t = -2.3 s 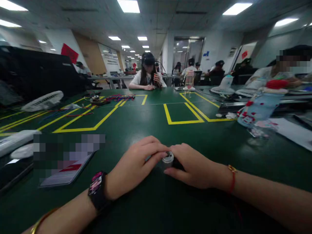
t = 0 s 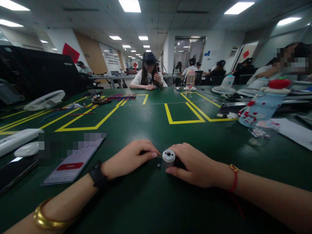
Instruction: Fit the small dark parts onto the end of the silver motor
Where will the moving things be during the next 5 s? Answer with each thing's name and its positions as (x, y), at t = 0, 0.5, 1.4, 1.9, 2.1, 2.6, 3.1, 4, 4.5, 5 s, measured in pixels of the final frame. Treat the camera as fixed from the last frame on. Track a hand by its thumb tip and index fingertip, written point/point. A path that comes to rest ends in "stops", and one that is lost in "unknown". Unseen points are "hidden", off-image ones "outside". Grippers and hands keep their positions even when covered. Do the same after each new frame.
small dark metal gear: (158, 165) (158, 165) (158, 165) (164, 148) (169, 150) (168, 153) (168, 153) (170, 150) (157, 153) (159, 164)
left hand: (157, 154)/(161, 159) (155, 147)/(158, 151) (158, 171)/(162, 164) (162, 149)/(167, 147) (165, 149)/(173, 146) (161, 146)/(168, 146) (154, 160)/(160, 163) (167, 150)/(173, 148) (157, 154)/(160, 155) (159, 165)/(163, 164)

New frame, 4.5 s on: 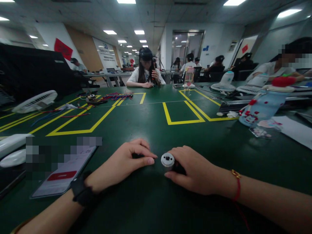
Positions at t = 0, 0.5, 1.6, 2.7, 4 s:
small dark metal gear: (156, 159) (158, 171) (156, 171) (159, 157) (167, 157)
left hand: (155, 161)/(159, 161) (157, 172)/(162, 170) (153, 164)/(157, 163) (158, 158)/(161, 157) (155, 152)/(159, 156)

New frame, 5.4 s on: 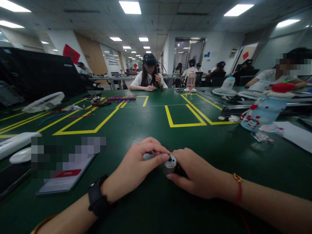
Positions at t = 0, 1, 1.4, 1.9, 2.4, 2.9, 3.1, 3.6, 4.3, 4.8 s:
small dark metal gear: (170, 156) (161, 172) (160, 173) (160, 173) (160, 173) (160, 173) (160, 173) (161, 172) (170, 156) (170, 159)
left hand: (167, 155)/(171, 156) (161, 174)/(163, 173) (155, 154)/(160, 157) (155, 152)/(159, 152) (154, 154)/(160, 155) (155, 156)/(160, 159) (156, 167)/(160, 166) (160, 175)/(161, 172) (166, 157)/(173, 156) (166, 156)/(173, 159)

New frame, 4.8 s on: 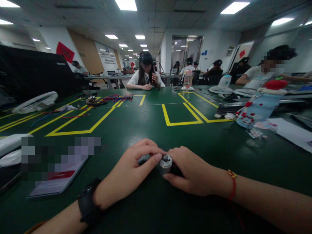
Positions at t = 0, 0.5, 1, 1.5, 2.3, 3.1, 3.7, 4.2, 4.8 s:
small dark metal gear: (165, 157) (165, 157) (165, 157) (165, 157) (160, 151) (157, 170) stops
left hand: (161, 155)/(168, 158) (151, 147)/(154, 150) (153, 151)/(157, 152) (161, 156)/(169, 155) (157, 150)/(160, 155) (156, 170)/(159, 170) (155, 163)/(157, 168) (150, 151)/(154, 153) (152, 169)/(157, 164)

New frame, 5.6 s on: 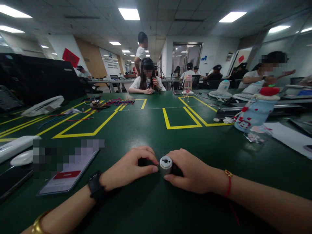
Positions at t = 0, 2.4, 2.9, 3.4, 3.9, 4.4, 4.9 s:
small dark metal gear: (158, 167) (165, 160) (165, 160) (165, 160) (166, 158) (158, 150) (157, 171)

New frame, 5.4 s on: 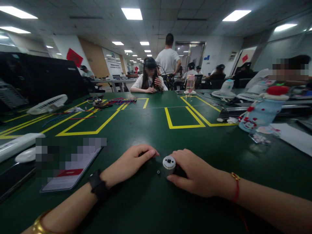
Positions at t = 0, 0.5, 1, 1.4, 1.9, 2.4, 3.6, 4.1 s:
small dark metal gear: (158, 172) (158, 172) (159, 172) (165, 154) (169, 159) (168, 160) (168, 156) (160, 171)
left hand: (156, 152)/(159, 158) (154, 178)/(158, 169) (160, 175)/(160, 170) (162, 155)/(168, 152) (166, 159)/(175, 157) (151, 159)/(159, 160) (166, 155)/(167, 156) (160, 173)/(162, 172)

